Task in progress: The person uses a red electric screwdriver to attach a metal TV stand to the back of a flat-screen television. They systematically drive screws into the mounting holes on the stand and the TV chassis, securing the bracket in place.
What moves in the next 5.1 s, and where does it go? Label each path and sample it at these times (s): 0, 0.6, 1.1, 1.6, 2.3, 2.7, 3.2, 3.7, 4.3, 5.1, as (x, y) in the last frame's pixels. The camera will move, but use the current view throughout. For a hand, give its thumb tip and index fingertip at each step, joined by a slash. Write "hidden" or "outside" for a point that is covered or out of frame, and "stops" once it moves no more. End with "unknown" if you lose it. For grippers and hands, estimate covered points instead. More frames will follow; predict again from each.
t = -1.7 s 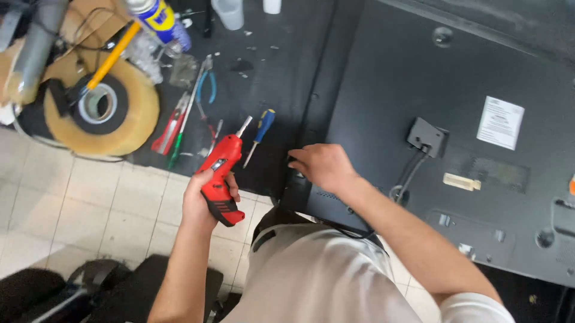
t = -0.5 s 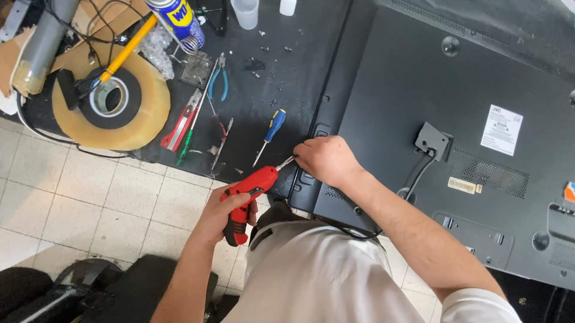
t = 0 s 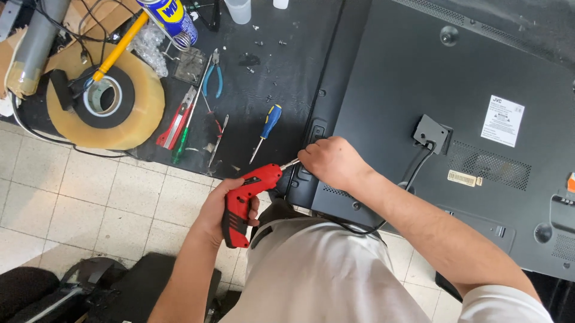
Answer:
red electric screwdriver: (249, 190) (268, 187) (326, 188) (384, 198) (423, 204) (439, 211) (432, 200) (405, 187) (404, 175) (403, 157)
black power cord: (412, 178) (412, 178) (400, 201) (439, 171) stops
small screw: hidden hidden (390, 161) hidden hidden hidden hidden (448, 152) (445, 141) (441, 126)
left hand: (243, 180)/(259, 193) (267, 191)/(273, 193) (327, 201)/(332, 188) (388, 223)/(373, 187) (425, 218)/(414, 194) (442, 222)/(430, 205) (437, 217)/(424, 193) (411, 202)/(395, 178) (411, 190)/(392, 168) (414, 172)/(392, 149)
right hand: (306, 155)/(314, 161) (319, 165)/(324, 157) (435, 169)/(411, 156) (459, 172)/(434, 157) (454, 178)/(423, 175) (471, 190)/(435, 187) (453, 175)/(423, 167) (415, 153)/(431, 121) (421, 154)/(425, 124) (424, 151)/(405, 124)

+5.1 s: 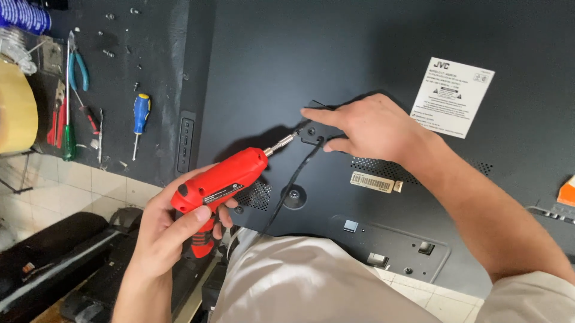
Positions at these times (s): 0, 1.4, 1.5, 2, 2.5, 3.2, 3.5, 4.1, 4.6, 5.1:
red electric screwdriver: (218, 184) (284, 153) (297, 151) (306, 146) (307, 145) (305, 140) (308, 143) (308, 139) stops
left hand: (209, 211)/(217, 169) (292, 173)/(283, 143) (306, 171)/(285, 167) (311, 165)/(287, 149) (288, 172)/(301, 127) (323, 162)/(275, 138) (323, 165)/(290, 130) (323, 160)/(289, 131) stops

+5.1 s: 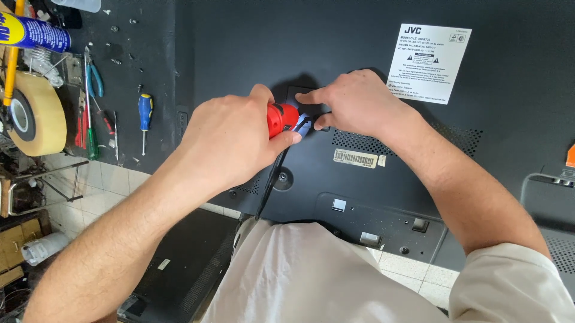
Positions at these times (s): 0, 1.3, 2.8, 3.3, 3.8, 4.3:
red electric screwdriver: (279, 118) (247, 192) (238, 208) (255, 189) (273, 152) (285, 136)
small screw: hidden hidden (328, 182) (306, 138) (314, 117) (317, 115)
left hand: (295, 136)/(259, 115) (241, 209)/(245, 176) (233, 228)/(241, 191) (261, 209)/(252, 170) (277, 169)/(268, 133) (292, 149)/(280, 120)
right hand: (316, 126)/(299, 99) (387, 118)/(373, 131) (325, 189)/(314, 180) (311, 131)/(298, 127) (305, 134)/(290, 124) (302, 137)/(290, 124)

